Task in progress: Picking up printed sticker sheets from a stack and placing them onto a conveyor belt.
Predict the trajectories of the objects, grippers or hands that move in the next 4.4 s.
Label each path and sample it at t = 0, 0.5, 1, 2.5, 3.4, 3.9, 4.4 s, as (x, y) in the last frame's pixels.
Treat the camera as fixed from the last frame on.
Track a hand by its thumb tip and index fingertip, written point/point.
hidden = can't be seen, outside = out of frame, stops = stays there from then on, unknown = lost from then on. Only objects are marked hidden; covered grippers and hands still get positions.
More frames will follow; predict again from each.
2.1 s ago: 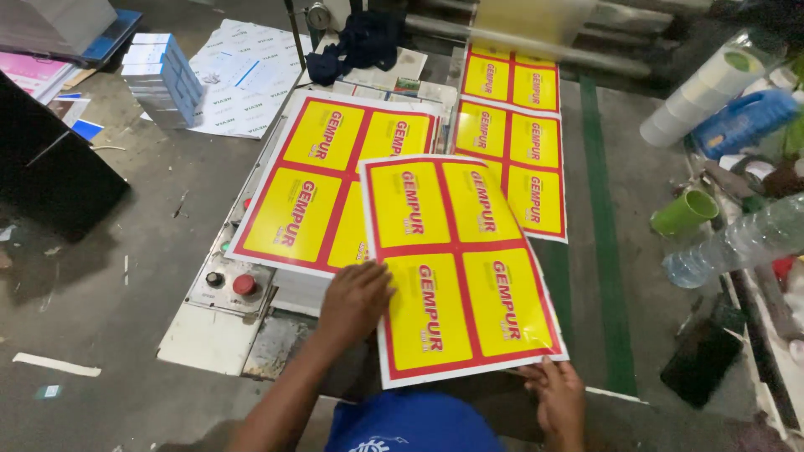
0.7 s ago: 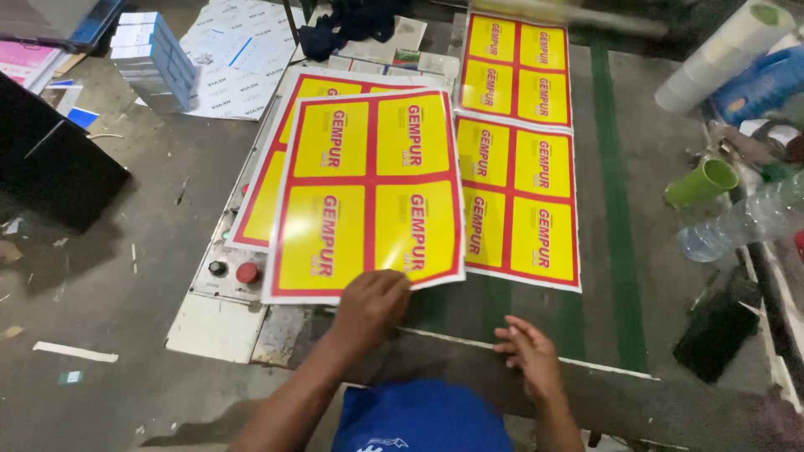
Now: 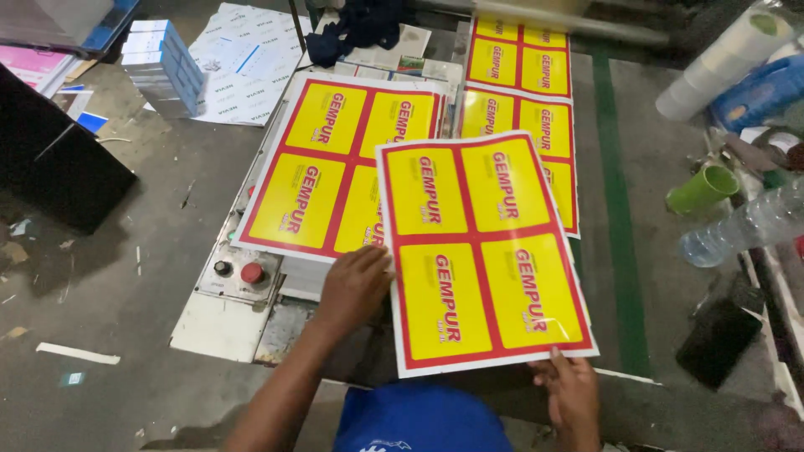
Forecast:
yellow and red sticker sheet: (477, 245) (523, 284) (512, 247) (516, 92) stops
yellow and red sticker sheet: (342, 163) (350, 165) (355, 167) (532, 293) (533, 41) stops
yellow and red sticker sheet: hidden hidden hidden (356, 175) (352, 178) (343, 180) (332, 190)
left hand: (391, 276)/(386, 259) (352, 253)/(353, 244) (351, 246)/(348, 238) (357, 258)/(357, 249) (359, 265)/(358, 253) (367, 271)/(370, 263) (377, 283)/(379, 267)
right hand: (554, 349)/(549, 345) (582, 391)/(580, 384) (566, 342)/(557, 345) (582, 403)/(581, 394) (583, 365)/(574, 346) unknown

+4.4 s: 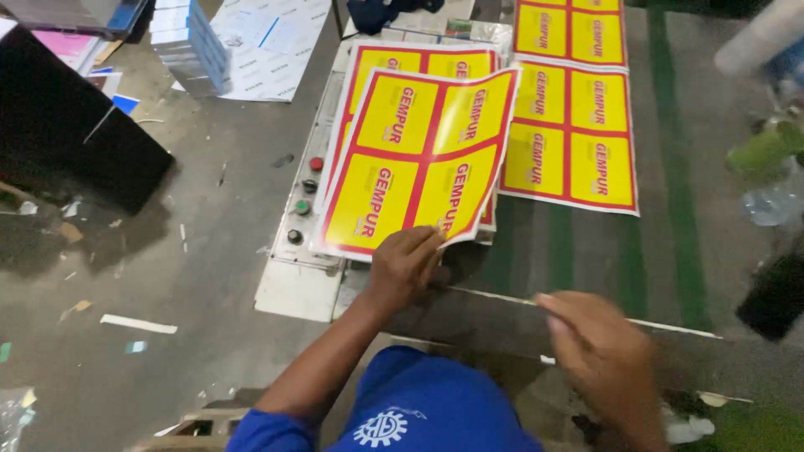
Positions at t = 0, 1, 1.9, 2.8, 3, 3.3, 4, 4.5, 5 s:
yellow and red sticker sheet: (421, 161) (620, 248) (615, 164) outside stops
yellow and red sticker sheet: (408, 60) (408, 60) (421, 139) (546, 214) (575, 232) (572, 228) (586, 181) (641, 123) (641, 123)
yellow and red sticker sheet: hidden hidden hidden (407, 141) (407, 141) (407, 137) (411, 140) (456, 182) (519, 218)
left hand: (440, 257)/(443, 242) (437, 262)/(426, 224) (431, 220)/(426, 213) (451, 242)/(437, 212) (441, 258)/(424, 221) (419, 238)/(422, 222) (409, 221)/(410, 211) (512, 284)/(509, 271) (440, 245)/(435, 229)
right hand: (566, 341)/(557, 311) (621, 339)/(618, 331) (602, 254)/(594, 252) (602, 310)/(601, 305) (626, 333)/(627, 328) (616, 329)/(616, 322) (605, 270)/(595, 268) (535, 285)/(525, 275) (600, 314)/(594, 303)

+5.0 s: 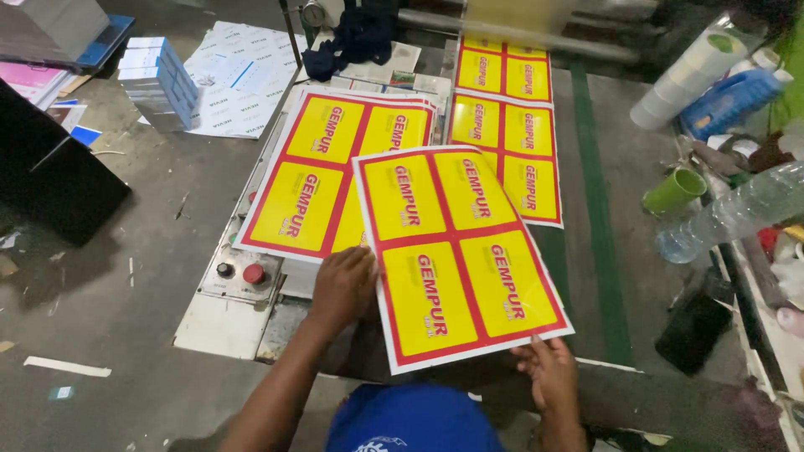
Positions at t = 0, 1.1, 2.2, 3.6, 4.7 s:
yellow and red sticker sheet: (452, 247) (508, 225) (499, 84) stops
yellow and red sticker sheet: (333, 169) (370, 172) (481, 254) (504, 214) (504, 214)
yellow and red sticker sheet: hidden hidden (349, 168) (379, 211) (515, 280)
left hand: (378, 275)/(373, 259) (361, 258)/(359, 248) (378, 273)/(368, 251) (413, 304)/(414, 290) (363, 265)/(362, 252)
right hand: (534, 337)/(530, 328) (550, 309)/(546, 306) (542, 354)/(540, 346) (507, 332)/(503, 321) (563, 378)/(560, 372)

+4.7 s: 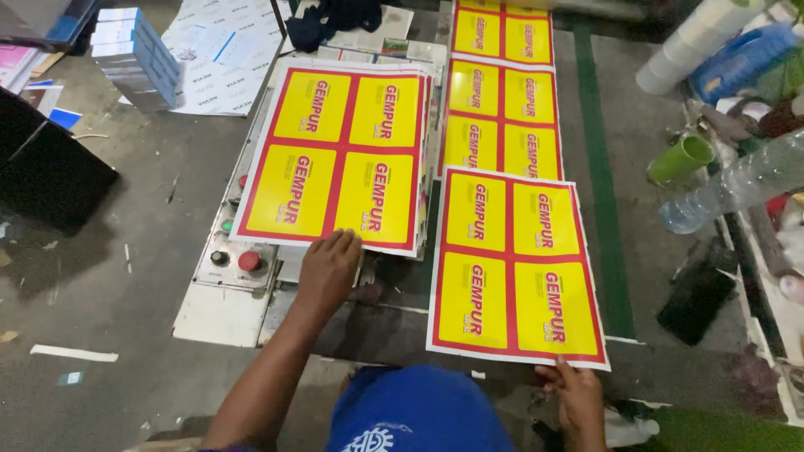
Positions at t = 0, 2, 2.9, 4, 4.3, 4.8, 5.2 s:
yellow and red sticker sheet: (513, 261) (507, 26) stops
yellow and red sticker sheet: (339, 151) (463, 246) (500, 243) (529, 72) stops
yellow and red sticker sheet: hidden (323, 160) (342, 162) (420, 229) (490, 241) (510, 264) (503, 236)
yellow and red sticker sheet: hidden hidden hidden (319, 134) (319, 134) (342, 142) (347, 143)
left hand: (358, 251)/(355, 238) (366, 271)/(359, 245) (348, 244)/(343, 238) (412, 287)/(409, 274) (363, 255)/(349, 229) (340, 239)/(341, 232) (350, 229)/(346, 228)
right hand: (561, 356)/(558, 350) (556, 352)/(559, 343) (545, 331)/(543, 326) (495, 310)/(491, 303) (544, 335)/(541, 330) (555, 365)/(553, 358) (540, 327)/(539, 321)

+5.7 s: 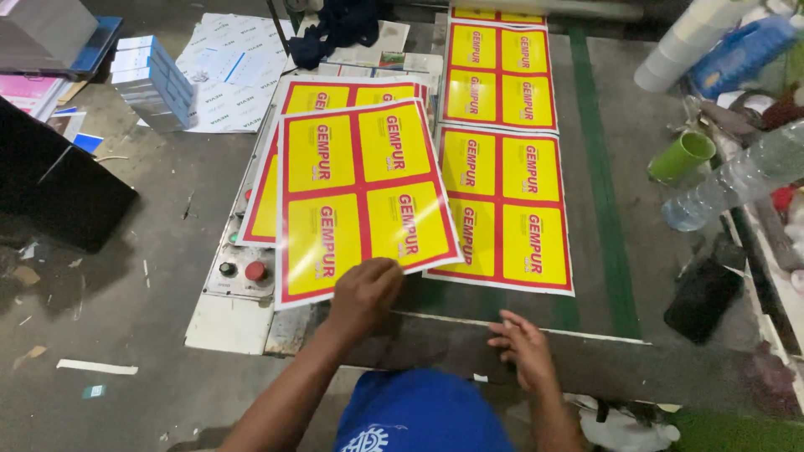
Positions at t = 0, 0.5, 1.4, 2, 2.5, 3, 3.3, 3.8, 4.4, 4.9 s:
yellow and red sticker sheet: (362, 195) (418, 223) (509, 270) (496, 220) (491, 106) stops
yellow and red sticker sheet: (327, 100) (327, 100) (345, 160) (344, 175) (372, 211) (444, 227) (498, 244) (504, 265) (480, 61) (480, 61)
yellow and red sticker sheet: hidden hidden hidden hidden (334, 156) (334, 156) (334, 156) (348, 161) (331, 168) (387, 215)
left hand: (399, 280)/(397, 269) (435, 305)/(432, 288) (353, 236)/(351, 230) (363, 250)/(360, 246) (421, 306)/(421, 290) (422, 300)/(421, 285) (377, 262)/(367, 237) (360, 246)/(360, 238) (357, 249)/(355, 239) (450, 314)/(446, 301)
right hand: (509, 321)/(505, 312) (490, 310)/(486, 304) (569, 376)/(565, 372) (549, 304)/(543, 304) (478, 322)/(472, 310) (508, 323)/(505, 317) (565, 358)/(561, 349) (571, 380)/(568, 370) (559, 323)/(551, 319) (476, 304)/(466, 297)

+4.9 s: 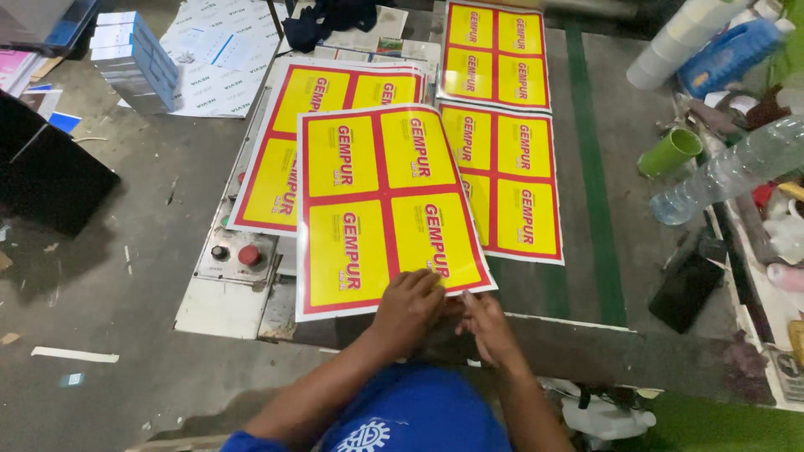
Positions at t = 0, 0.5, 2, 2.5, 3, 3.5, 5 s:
yellow and red sticker sheet: (387, 203) (451, 239) (511, 81) stops
yellow and red sticker sheet: (286, 138) (286, 138) (333, 145) (383, 207) (489, 237) (509, 258) (510, 159)
yellow and red sticker sheet: hidden hidden hidden (286, 149) (286, 149) (342, 158) (416, 227)
left hand: (443, 305)/(439, 292) (382, 249)/(376, 232) (337, 232)/(336, 218) (450, 305)/(446, 284) (371, 266)/(372, 236) (359, 240)/(358, 228) (456, 311)/(449, 290)
right hand: (468, 296)/(458, 289) (539, 327)/(535, 322) (540, 317)/(535, 309) (469, 291)/(464, 284) (558, 336)/(554, 329) (567, 362)/(565, 358) (500, 300)/(494, 292)

